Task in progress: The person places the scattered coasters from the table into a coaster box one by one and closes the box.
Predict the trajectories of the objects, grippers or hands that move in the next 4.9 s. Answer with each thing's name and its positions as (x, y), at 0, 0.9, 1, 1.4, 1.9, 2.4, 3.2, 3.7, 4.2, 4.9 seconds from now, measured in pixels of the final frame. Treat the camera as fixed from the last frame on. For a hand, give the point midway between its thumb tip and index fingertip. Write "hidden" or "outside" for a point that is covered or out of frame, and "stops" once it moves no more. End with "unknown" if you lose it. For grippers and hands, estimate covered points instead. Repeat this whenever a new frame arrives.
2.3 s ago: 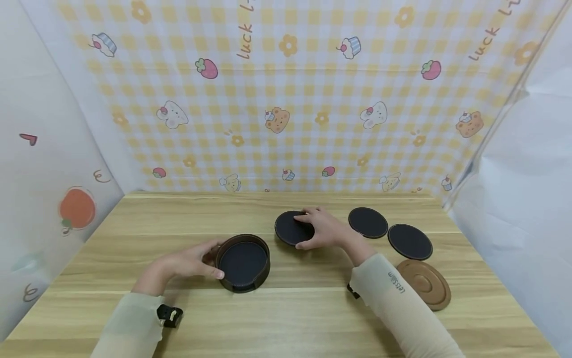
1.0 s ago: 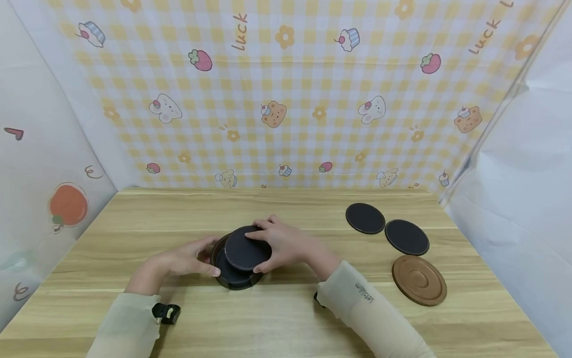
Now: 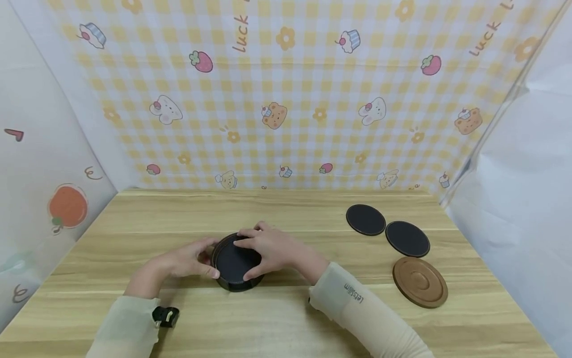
black round coaster: (366, 220) (366, 220) (366, 220) (366, 220) (366, 220) (364, 220) (364, 220) (363, 219) (362, 220) (350, 221)
right hand: (234, 263) (277, 246) (284, 243) (313, 231) (338, 221) (349, 216) (358, 223) stops

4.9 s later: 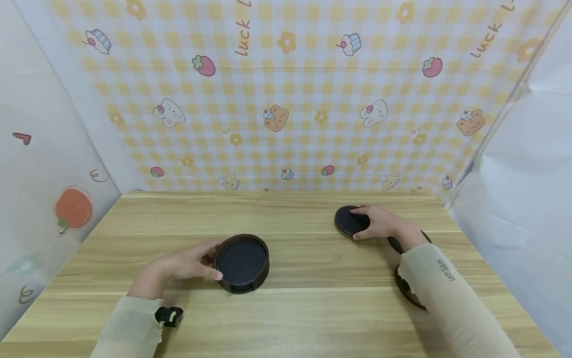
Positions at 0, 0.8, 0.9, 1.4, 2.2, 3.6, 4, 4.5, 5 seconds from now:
black round coaster: (351, 222) (338, 223) (335, 224) (318, 230) (282, 241) (242, 256) (240, 257) stops

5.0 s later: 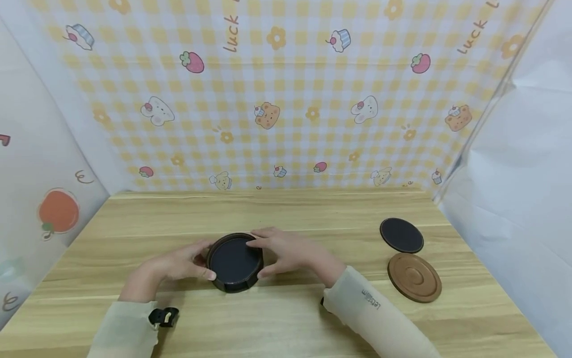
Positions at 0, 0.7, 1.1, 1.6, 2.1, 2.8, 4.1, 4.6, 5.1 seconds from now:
black round coaster: (401, 236) (401, 236) (401, 236) (401, 236) (399, 236) (400, 236) (394, 232) (388, 230) (375, 228)
right hand: (248, 262) (306, 247) (344, 241) (373, 234) (385, 230) (392, 235) (387, 236) (381, 235) (369, 233)

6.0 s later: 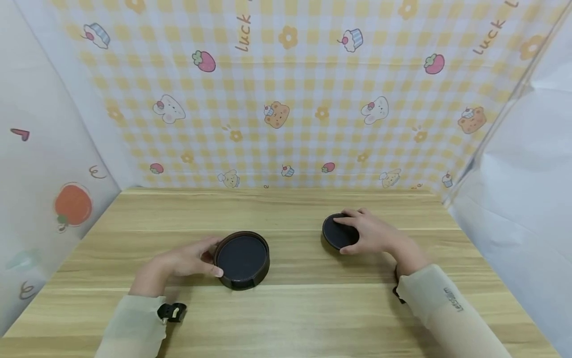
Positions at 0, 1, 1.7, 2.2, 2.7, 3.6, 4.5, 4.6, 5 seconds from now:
black round coaster: (342, 231) (298, 236) (257, 246) (237, 254) (237, 255) (242, 257) stops
right hand: (334, 236) (289, 243) (248, 254) (229, 262) (229, 263) (291, 255) (372, 254) (383, 257) (410, 272)

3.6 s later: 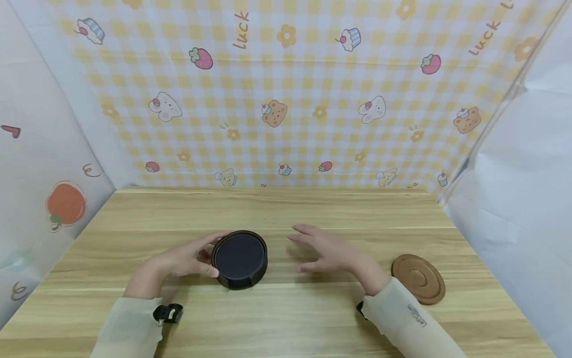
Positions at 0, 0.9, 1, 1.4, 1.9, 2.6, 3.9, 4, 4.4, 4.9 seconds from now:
round brown wooden lid: (418, 278) (418, 278) (418, 278) (418, 278) (418, 279) (418, 279) (380, 262) (375, 260) (358, 254) (336, 251)
right hand: (289, 254) (370, 252) (380, 255) (406, 270) (409, 282) (409, 285) (371, 268) (368, 266) (353, 261) (330, 258)

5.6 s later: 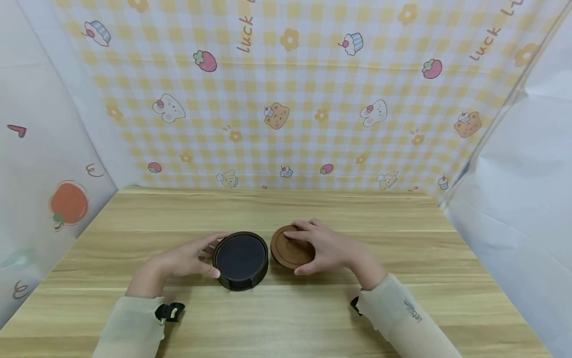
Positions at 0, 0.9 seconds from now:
round brown wooden lid: (294, 247) (240, 253)
right hand: (286, 254) (234, 261)

